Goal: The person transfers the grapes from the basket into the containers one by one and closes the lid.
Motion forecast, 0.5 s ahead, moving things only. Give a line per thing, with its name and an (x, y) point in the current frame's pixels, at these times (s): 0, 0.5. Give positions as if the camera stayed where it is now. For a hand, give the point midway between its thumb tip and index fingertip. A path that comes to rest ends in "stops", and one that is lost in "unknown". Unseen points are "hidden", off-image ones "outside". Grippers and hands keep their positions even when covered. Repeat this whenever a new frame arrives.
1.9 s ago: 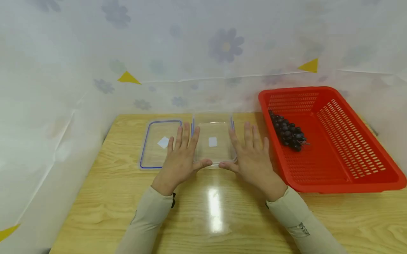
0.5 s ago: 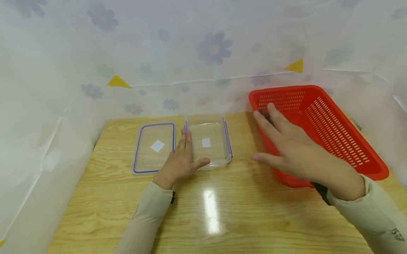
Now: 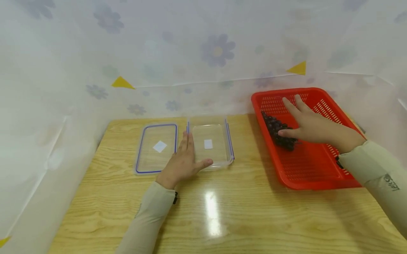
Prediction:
right hand: (282, 116) (274, 126)

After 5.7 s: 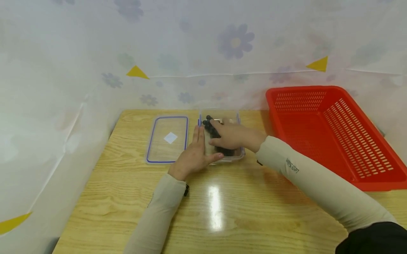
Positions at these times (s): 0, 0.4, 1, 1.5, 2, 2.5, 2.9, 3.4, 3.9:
clear plastic lid with blue rim: (169, 139) (169, 139) (169, 139) (169, 139) (169, 139) (167, 139) (164, 139) (160, 123) (160, 110)
left hand: (214, 140) (213, 140) (212, 137) (186, 131) (162, 129) (156, 133) (149, 132) (141, 122) (141, 118)
right hand: (210, 131) (207, 135) (213, 116) (190, 119) (172, 128) (177, 130) (178, 123) (180, 112) (182, 100)

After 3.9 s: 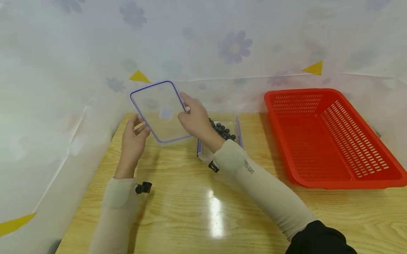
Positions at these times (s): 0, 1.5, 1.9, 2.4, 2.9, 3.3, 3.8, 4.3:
clear plastic lid with blue rim: (162, 112) (196, 109) (202, 115) (209, 120) (215, 126) (218, 128) (220, 129) (221, 132)
left hand: (144, 120) (173, 120) (182, 119) (189, 116) (197, 120) (201, 123) (203, 124) (204, 126)
right hand: (183, 102) (213, 101) (221, 107) (226, 114) (230, 120) (231, 122) (233, 123) (234, 126)

